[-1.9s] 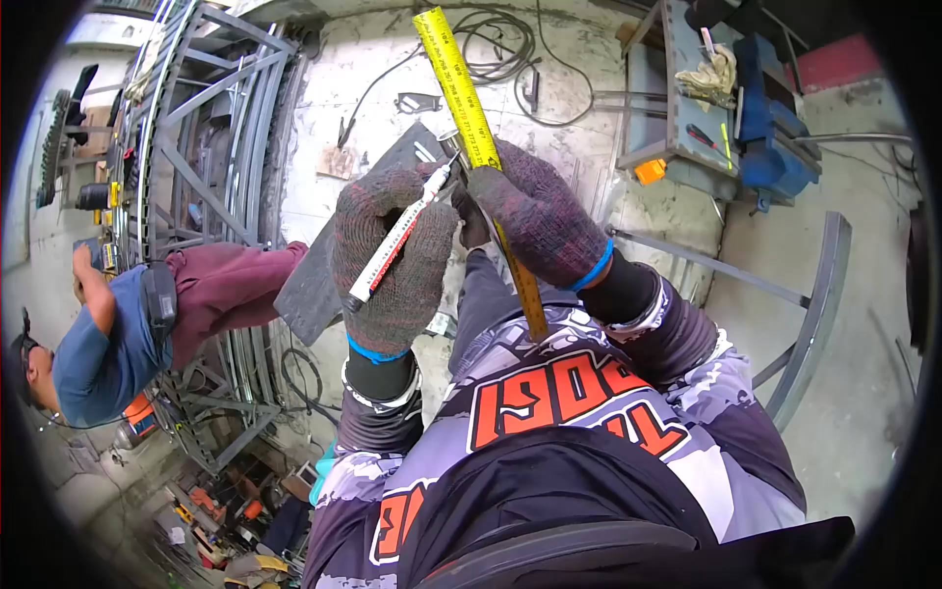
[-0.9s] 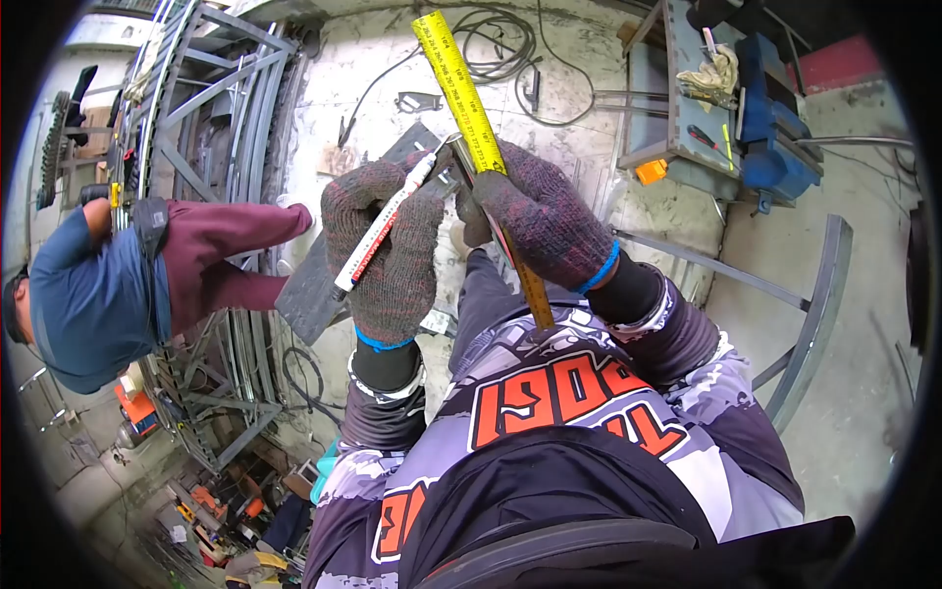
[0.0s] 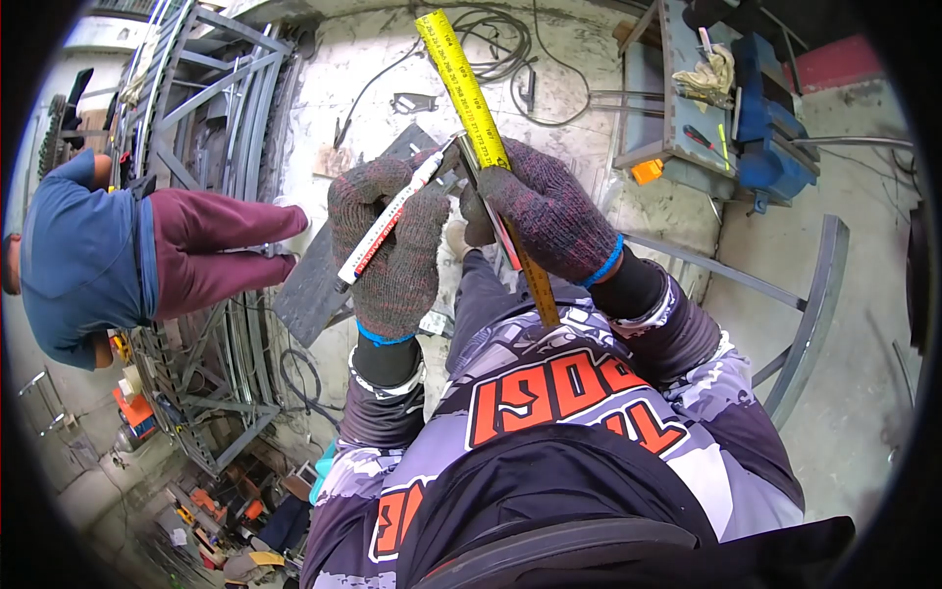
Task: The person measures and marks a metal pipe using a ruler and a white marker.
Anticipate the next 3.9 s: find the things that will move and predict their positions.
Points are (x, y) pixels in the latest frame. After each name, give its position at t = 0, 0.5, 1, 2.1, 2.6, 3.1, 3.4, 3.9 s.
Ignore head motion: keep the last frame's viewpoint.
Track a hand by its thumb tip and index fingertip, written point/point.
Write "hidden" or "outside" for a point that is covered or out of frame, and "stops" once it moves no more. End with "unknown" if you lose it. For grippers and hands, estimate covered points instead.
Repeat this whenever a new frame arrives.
white marker: (390, 218) (388, 219) (399, 230) (415, 233) (413, 230) (414, 229) (408, 232) (422, 239)
left hand: (436, 200)/(403, 182) (435, 201)/(401, 184) (436, 210)/(406, 191) (470, 218)/(434, 193) (466, 212)/(432, 189) (465, 209)/(430, 188) (451, 214)/(421, 192) (470, 220)/(437, 193)
right hand: (485, 173)/(465, 178) (485, 175)/(467, 179) (484, 177)/(463, 179) (492, 179)/(477, 164) (488, 176)/(474, 169) unknown

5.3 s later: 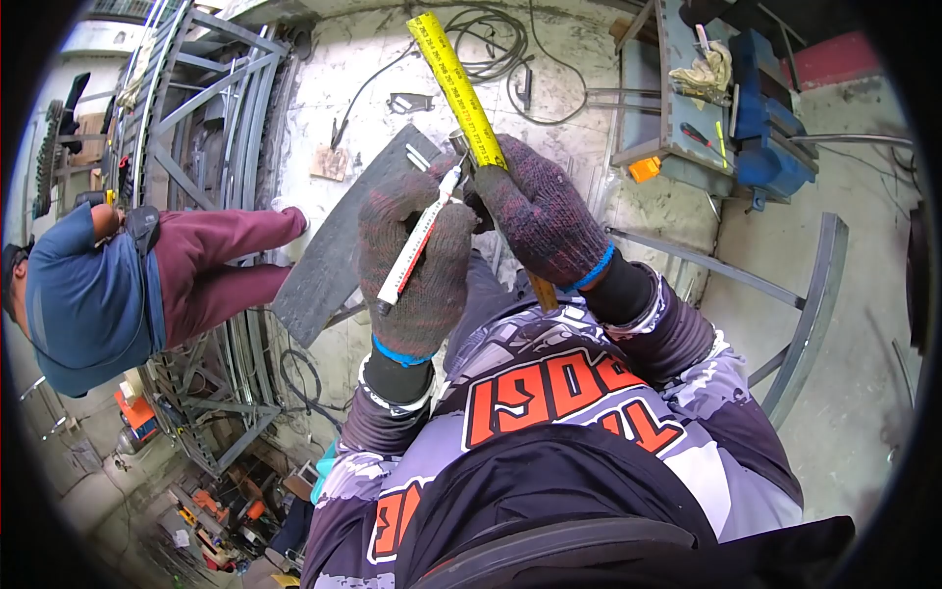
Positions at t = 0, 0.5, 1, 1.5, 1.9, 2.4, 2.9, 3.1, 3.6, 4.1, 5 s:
yellow flexible ruler strip: (486, 150) (496, 143) (505, 157) (507, 175) (499, 179) (507, 165) (523, 154) (527, 155) (537, 134) (527, 103) (389, 44)
white marker: (417, 240) (381, 239) (370, 224) (378, 222) (365, 199) (443, 201) (453, 186) (461, 185) (466, 156) (457, 139) (347, 100)
short shiny metal pipe: (473, 169) (484, 190) (498, 204) (494, 226) (486, 228) (485, 212) (500, 197) (506, 198) (506, 180) (494, 150) (362, 97)
left hand: (464, 215)/(432, 196) (419, 216)/(396, 196) (401, 203)/(396, 187) (394, 203)/(411, 187) (353, 186)/(371, 142) (465, 227)/(425, 157) (388, 215)/(323, 165) (402, 224)/(393, 183) (396, 194)/(365, 173) (397, 186)/(365, 137) (350, 122)/(353, 89)
right hand: (485, 174)/(471, 160) (488, 166)/(460, 165) (498, 176)/(472, 175) (490, 196)/(464, 196) (490, 196)/(460, 197) (492, 185)/(460, 180) (506, 168)/(474, 165) (513, 167)/(481, 160) (514, 150)/(481, 139) (504, 117)/(472, 109) (352, 92)/(369, 77)

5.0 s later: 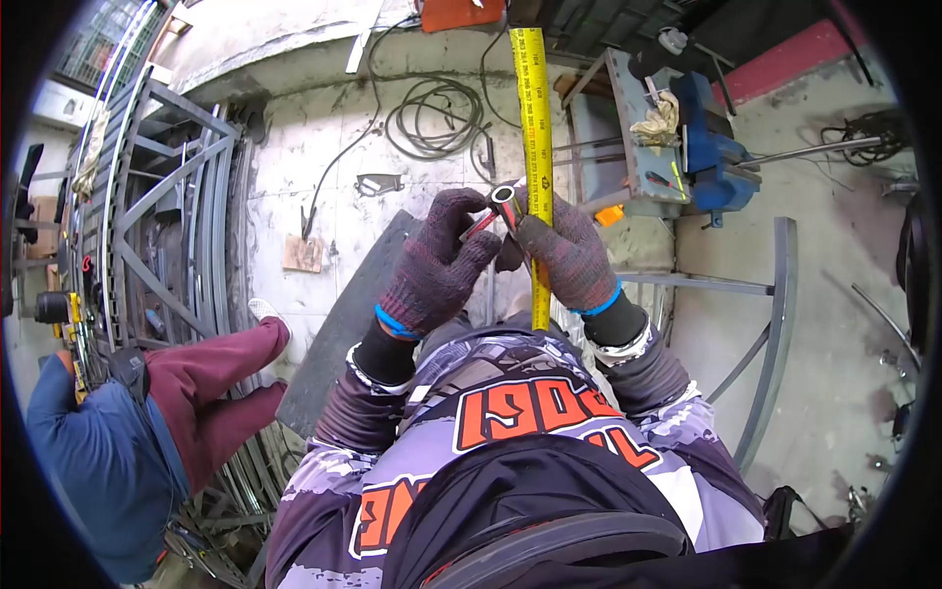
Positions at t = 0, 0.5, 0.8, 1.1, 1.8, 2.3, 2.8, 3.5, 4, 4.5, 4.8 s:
yellow flexible ruler strip: (540, 174) (531, 177) (527, 195) (513, 231) (570, 197) (564, 213) (563, 219) (548, 196) (534, 231) (535, 245) (530, 253)
white marker: (484, 222) (485, 209) (483, 239) (472, 258) (489, 247) (502, 239) (503, 247) (512, 234) (508, 256) (509, 267) (507, 278)
short shiny metal pipe: (514, 224) (506, 213) (508, 232) (514, 229) (534, 221) (533, 243) (532, 247) (534, 246) (527, 266) (530, 272) (529, 276)
left hand: (483, 243)/(478, 208) (481, 223)/(477, 203) (444, 188)/(452, 136) (495, 166)/(527, 154) (476, 204)/(461, 204) (491, 217)/(473, 217) (493, 224)/(473, 228) (463, 214)/(467, 204) (485, 252)/(487, 244) (484, 262)/(489, 254) (503, 263)/(492, 255)
right hand: (519, 223)/(503, 199) (510, 202)/(497, 186) (510, 216)/(492, 205) (486, 236)/(480, 232) (528, 222)/(516, 201) (542, 214)/(513, 207) (547, 213)/(515, 207) (527, 235)/(513, 222) (507, 290)/(505, 267) (535, 248)/(513, 254) (526, 263)/(516, 258)

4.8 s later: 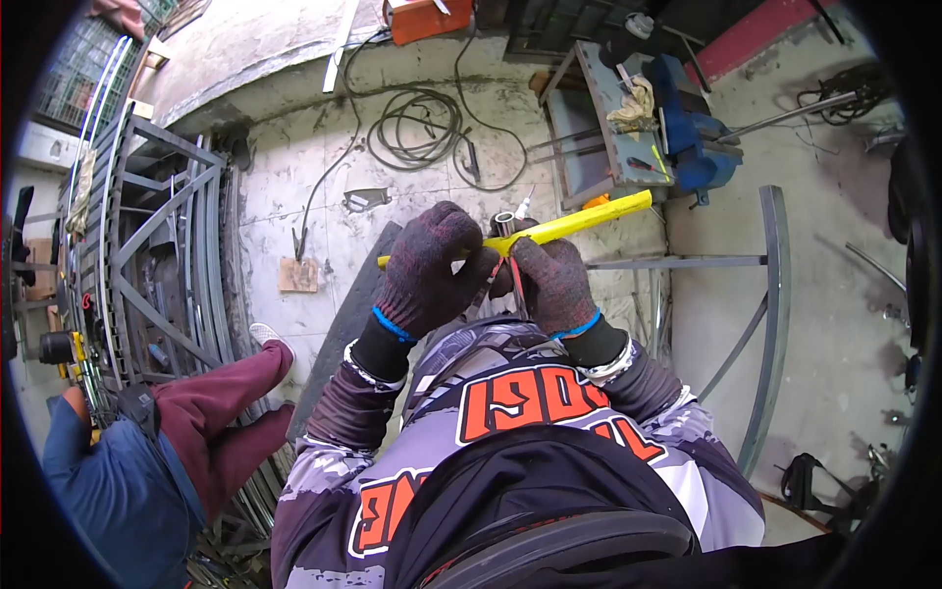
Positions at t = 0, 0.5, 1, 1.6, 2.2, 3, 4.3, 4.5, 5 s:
yellow flexible ruler strip: (512, 244) (505, 268) (508, 282) (501, 278) (519, 247) (544, 238) (553, 222) (554, 221) (557, 213)
white marker: (493, 272) (496, 292) (496, 317) (503, 318) (559, 225) (586, 214) (593, 197) (593, 196) (598, 189)
short shiny metal pipe: (514, 268) (511, 287) (513, 303) (509, 299) (529, 253) (553, 243) (566, 230) (567, 229) (570, 222)
left hand: (486, 257)/(474, 250) (489, 276)/(500, 232) (494, 294)/(502, 259) (493, 289)/(494, 263) (507, 257)/(503, 235) (526, 245)/(529, 233) (532, 236)/(538, 218) (533, 234)/(538, 217) (540, 226)/(541, 209)
right hand: (509, 255)/(500, 251) (514, 269)/(495, 263) (505, 303)/(492, 286) (501, 295)/(490, 294) (523, 268)/(527, 242) (544, 259)/(552, 234) (559, 241)/(562, 216) (560, 239)/(563, 212) (564, 231)/(566, 209)

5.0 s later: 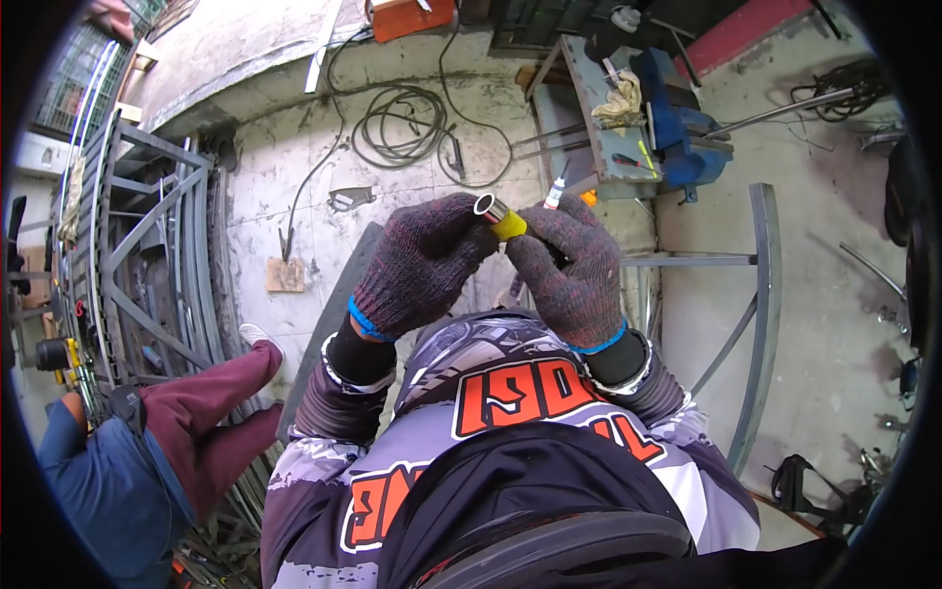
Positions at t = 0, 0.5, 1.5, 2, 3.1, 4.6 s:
yellow flexible ruler strip: (508, 225) (510, 221) (514, 228) (525, 212) (523, 215) (532, 204)
white marker: (552, 199) (554, 197) (558, 203) (531, 254) (528, 257) (535, 242)
short shiny metal pipe: (521, 234) (523, 230) (527, 237) (530, 218) (534, 229) (539, 210)
left hand: (490, 239)/(492, 220) (494, 234)/(497, 214) (496, 239)/(500, 224) (501, 220)/(496, 214) (507, 226)/(505, 213) (511, 214)/(505, 196)
right hand: (514, 245)/(518, 220) (514, 240)/(519, 218) (518, 248)/(521, 224) (526, 232)/(525, 226) (529, 225)/(529, 223) (534, 219)/(534, 216)

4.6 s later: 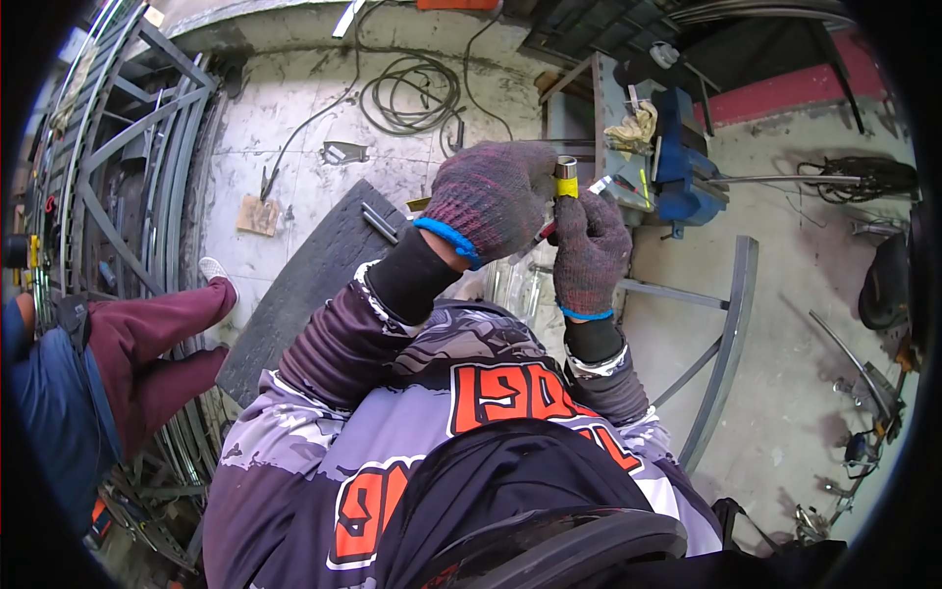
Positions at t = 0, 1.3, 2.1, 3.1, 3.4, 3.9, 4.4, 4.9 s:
yellow flexible ruler strip: (565, 187) (532, 228) (543, 209) (546, 224) (551, 196) (616, 164) (635, 166) (647, 171)
white marker: (555, 225) (609, 195) (619, 185) (623, 200) (650, 227) (747, 258) (704, 307) (683, 305)
short shiny metal pipe: (567, 196) (567, 231) (579, 214) (585, 235) (565, 225) (617, 180) (633, 174) (649, 161)
left hand: (543, 191)/(540, 172) (532, 237)/(528, 201) (545, 205)/(536, 192) (547, 217)/(536, 197) (528, 197)/(536, 180) (594, 172)/(595, 162) (605, 179)/(596, 174) (619, 175)/(611, 176)
right hand: (561, 202)/(559, 200) (563, 263)/(570, 209) (575, 247)/(584, 194) (575, 262)/(587, 202) (651, 243)/(659, 200) (766, 296)/(744, 230) (653, 270)/(695, 250) (619, 239)/(653, 224)

